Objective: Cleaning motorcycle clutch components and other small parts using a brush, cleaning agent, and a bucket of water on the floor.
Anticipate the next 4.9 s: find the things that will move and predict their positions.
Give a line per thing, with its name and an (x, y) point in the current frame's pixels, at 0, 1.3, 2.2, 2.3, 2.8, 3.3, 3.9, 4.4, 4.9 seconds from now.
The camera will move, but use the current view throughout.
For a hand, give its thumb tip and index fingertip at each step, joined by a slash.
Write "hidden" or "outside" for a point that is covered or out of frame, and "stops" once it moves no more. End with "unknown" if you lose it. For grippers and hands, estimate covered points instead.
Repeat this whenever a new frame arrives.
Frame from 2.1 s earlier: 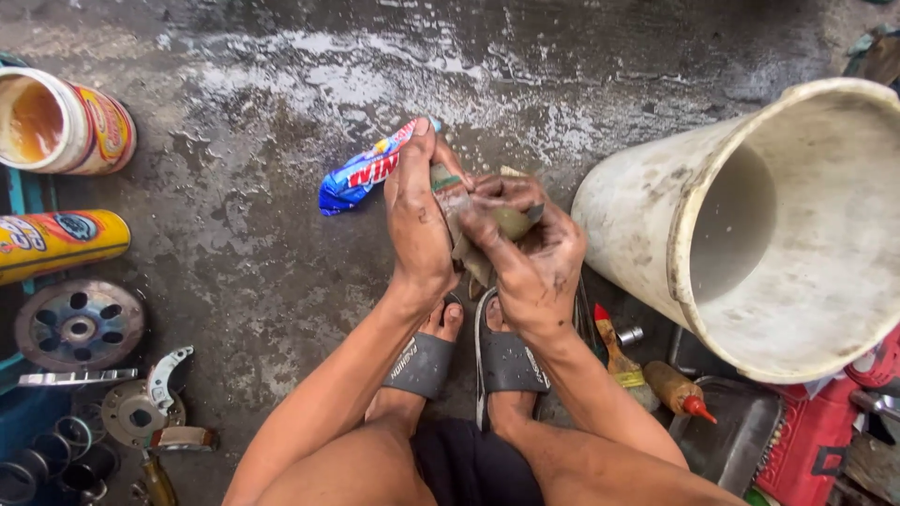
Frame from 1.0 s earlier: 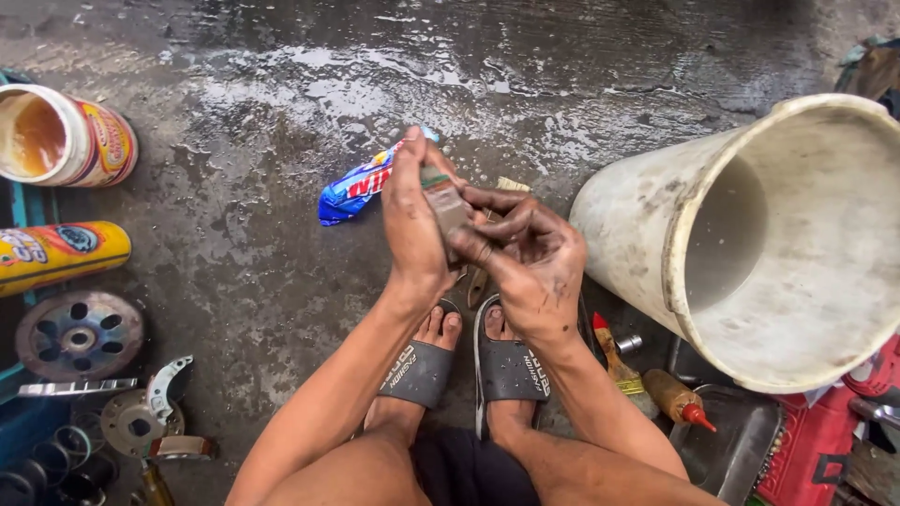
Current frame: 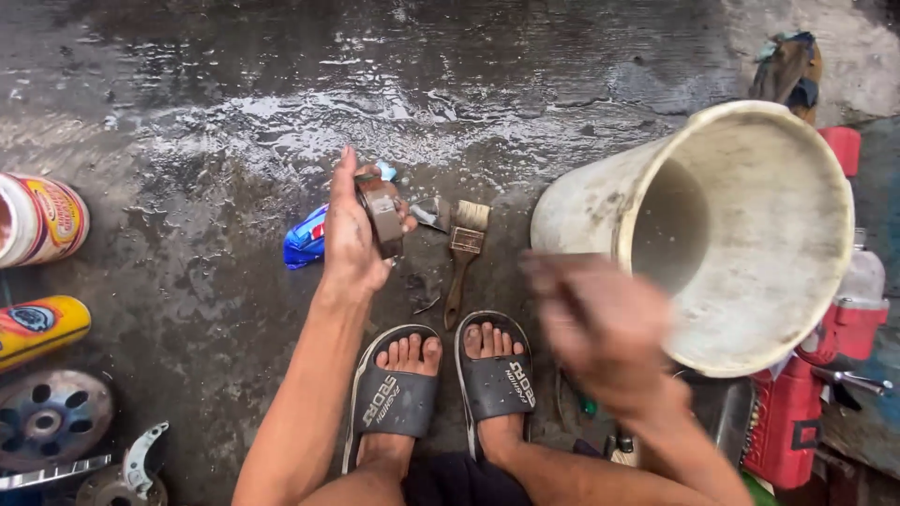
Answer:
curved metal clutch shoe: (381, 211) (585, 157) hidden hidden hidden (715, 268) hidden hidden (750, 247)
left hand: (347, 147)/(374, 167) (586, 99)/(635, 75) (659, 202)/(712, 148) (646, 190)/(709, 151) (642, 183)/(700, 172) (666, 164)/(704, 148) (615, 163)/(678, 149) (579, 152)/(627, 134) (590, 190)/(614, 171)
right hand: (582, 269)/(582, 250) (666, 148)/(626, 124) (594, 219)/(573, 215) (592, 221)/(568, 216) (584, 219)/(550, 203) (743, 281)/(693, 246) (618, 232)/(626, 239) (590, 224)/(604, 214) (763, 286)/(723, 243)

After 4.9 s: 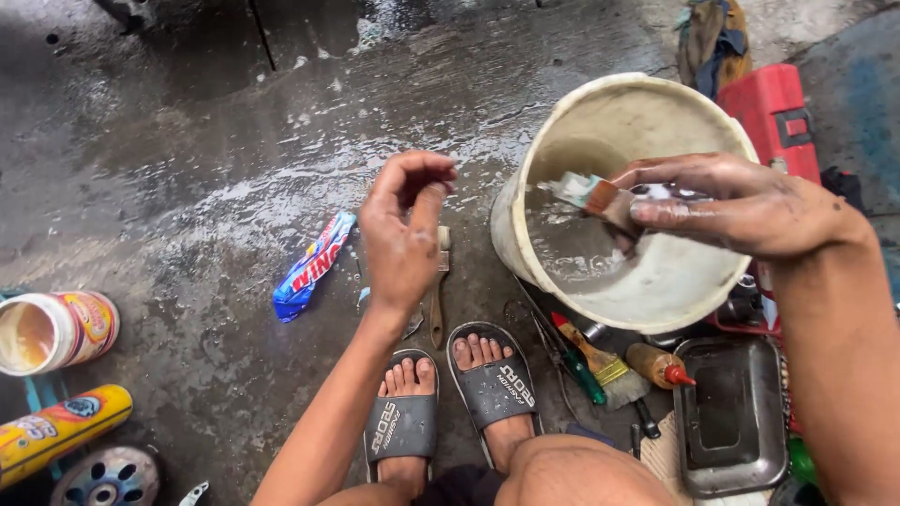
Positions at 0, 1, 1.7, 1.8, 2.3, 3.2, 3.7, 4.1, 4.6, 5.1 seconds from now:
curved metal clutch shoe: (602, 200) (371, 290) (339, 274) stops
blue detergent sachet: (314, 266) (314, 266) (314, 266) (316, 246) (314, 259) (341, 263) (354, 268) (356, 271) (335, 270) (301, 299)
paintbrush with brown wooden handle: (439, 278) (439, 278) (439, 255) (431, 240) (442, 188) (411, 131) (405, 177) (389, 194) (376, 218) (504, 166)
left hand: (447, 186)/(460, 166) (383, 315)/(386, 290) (346, 254)/(314, 229) (337, 254)/(307, 230) (339, 263)/(316, 245) (362, 273)/(338, 255) (355, 274)/(344, 270) (347, 271)/(344, 274) (328, 270)/(319, 274) (394, 274)/(361, 251)
right hand: (640, 232)/(601, 202) (405, 299)/(390, 253) (447, 284)/(456, 264) (444, 273)/(454, 253) (385, 193)/(398, 174) (379, 131)/(382, 157) (392, 187)/(395, 177) (378, 194)/(382, 200) (371, 201)/(368, 211) (507, 144)/(503, 118)

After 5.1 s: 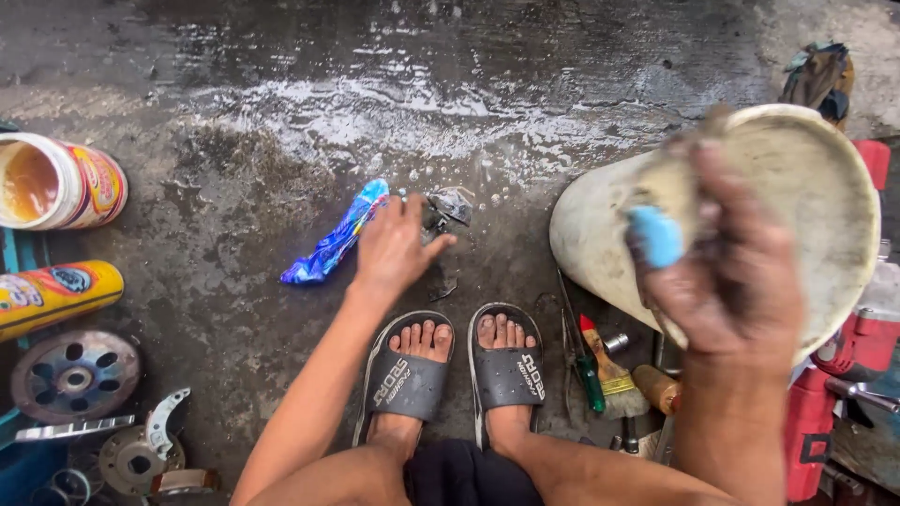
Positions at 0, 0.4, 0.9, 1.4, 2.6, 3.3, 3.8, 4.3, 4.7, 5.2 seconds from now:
curved metal clutch shoe: (435, 225) (456, 233) (476, 246) (516, 220) (458, 213) (461, 217) (464, 218) (460, 212) (448, 207) (455, 211)
paintbrush with brown wooden handle: (682, 176) (777, 228) (699, 212) (773, 229) (555, 263) (544, 290) (554, 288) (537, 259) (521, 254) (516, 243)
left hand: (449, 237)/(421, 203) (446, 228)/(439, 219) (434, 237)/(428, 231) (444, 212)/(474, 202) (442, 195)/(457, 176) (451, 196)/(471, 177) (454, 200)/(478, 180) (418, 192)/(467, 184) (376, 185)/(461, 186) (380, 198)/(466, 193)
right hand: (727, 158)/(734, 128) (752, 222)/(746, 212) (661, 219)/(669, 206) (768, 227)/(751, 220) (529, 251)/(534, 230) (513, 293)/(483, 278) (503, 274)/(493, 257) (501, 245)/(503, 230) (490, 251)/(459, 251) (497, 225)/(487, 222)

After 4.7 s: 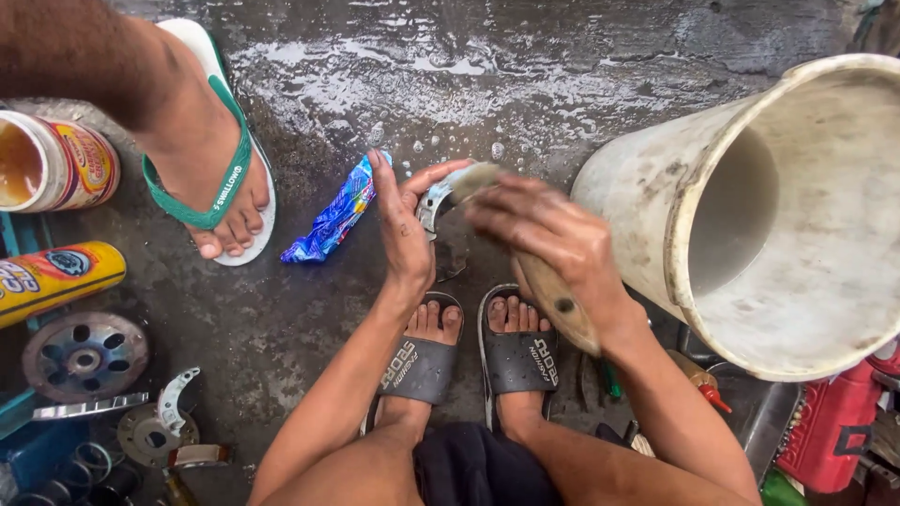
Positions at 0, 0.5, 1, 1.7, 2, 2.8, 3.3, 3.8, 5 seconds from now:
paintbrush with brown wooden handle: (527, 250) (524, 233) (519, 250) (512, 271) (504, 290) (509, 238) (510, 230) (502, 230) (502, 245)
left hand: (365, 166)/(465, 164) (370, 182)/(471, 171) (417, 157)/(458, 166) (426, 165)/(442, 161) (424, 168)/(446, 166) (429, 182)/(443, 190) (425, 179)/(440, 190) (423, 165)/(449, 176) (444, 155)/(459, 162)
right hand: (490, 246)/(455, 246) (502, 213)/(492, 209) (463, 252)/(464, 247) (482, 270)/(466, 265) (489, 268)/(476, 266) (491, 237)/(483, 232) (499, 236)/(489, 233) (489, 234)/(482, 224) (468, 251)/(463, 241)

